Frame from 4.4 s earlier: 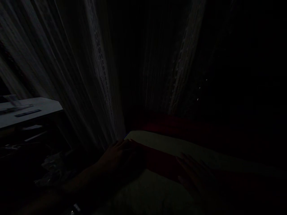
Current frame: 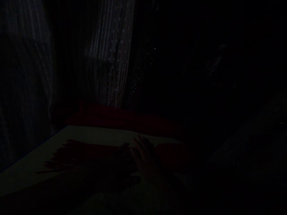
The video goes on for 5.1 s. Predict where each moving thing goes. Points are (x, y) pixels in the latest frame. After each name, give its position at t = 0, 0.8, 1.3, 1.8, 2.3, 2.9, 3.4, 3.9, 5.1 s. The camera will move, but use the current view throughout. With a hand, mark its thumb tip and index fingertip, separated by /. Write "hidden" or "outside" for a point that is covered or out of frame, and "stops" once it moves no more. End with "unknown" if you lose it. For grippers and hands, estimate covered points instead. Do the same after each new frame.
red fringed scarf: (135, 156) (138, 156) (136, 160) (134, 160) (134, 161) (133, 161) (132, 160) (131, 161) (130, 162)
left hand: (137, 178)/(148, 168) (125, 164)/(131, 146) (129, 168)/(129, 158) (124, 151)/(124, 149) (124, 152)/(125, 150) (122, 155)/(124, 154) (117, 150)/(116, 150) (112, 152)/(107, 150) (121, 168)/(125, 146)
right hand: (131, 151)/(134, 140) (130, 160)/(131, 143) (133, 159)/(131, 150) (137, 151)/(137, 146) (138, 150)/(139, 149) (136, 154)/(138, 147) (137, 152)/(140, 151) (140, 152)/(139, 147) (134, 166)/(134, 149)

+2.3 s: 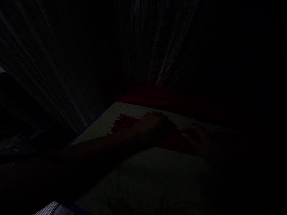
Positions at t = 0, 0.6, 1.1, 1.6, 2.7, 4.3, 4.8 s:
left hand: (170, 131)/(169, 129) (166, 133)/(167, 132) (160, 127)/(157, 128) (157, 128)/(149, 126) (168, 145)/(168, 125) (197, 152)/(207, 140) (202, 153)/(197, 131)
right hand: (184, 131)/(183, 130) (182, 135)/(180, 129) (182, 133)/(183, 133) (185, 133)/(182, 128) (179, 146)/(176, 130) unknown

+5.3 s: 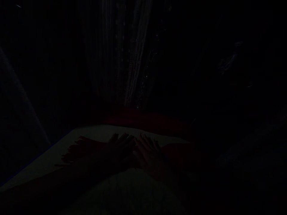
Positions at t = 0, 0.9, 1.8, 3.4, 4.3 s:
left hand: (134, 156)/(136, 141) (135, 164)/(137, 143) (135, 170)/(137, 144) (114, 154)/(120, 140) (139, 153)/(142, 141)
right hand: (137, 152)/(137, 139) (144, 157)/(142, 144) (139, 159)/(140, 143) (150, 158)/(143, 151) (151, 140)/(148, 132)

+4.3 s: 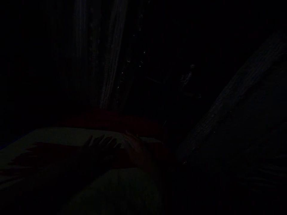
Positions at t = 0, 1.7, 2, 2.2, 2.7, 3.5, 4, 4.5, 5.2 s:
red fringed scarf: (117, 158) hidden (112, 160) (109, 159) (108, 160) (113, 160) (112, 161) (114, 160) (105, 160)

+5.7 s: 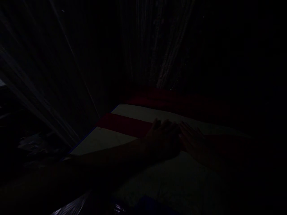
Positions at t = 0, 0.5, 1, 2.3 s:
red fringed scarf: (173, 137) (164, 135) (167, 136) (164, 135)
left hand: (178, 141)/(179, 127) (123, 128)/(130, 118) (151, 132)/(157, 121) (117, 128)/(125, 121)
right hand: (182, 141)/(175, 132) (180, 139)/(175, 129) (179, 137)/(176, 126) (175, 135)/(175, 125)

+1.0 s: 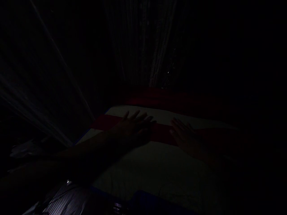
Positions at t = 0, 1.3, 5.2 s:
left hand: (146, 130)/(151, 119) (113, 129)/(120, 122) (139, 125)/(146, 116)
right hand: (172, 133)/(170, 123) (169, 132)/(169, 122) (185, 118)/(181, 112)

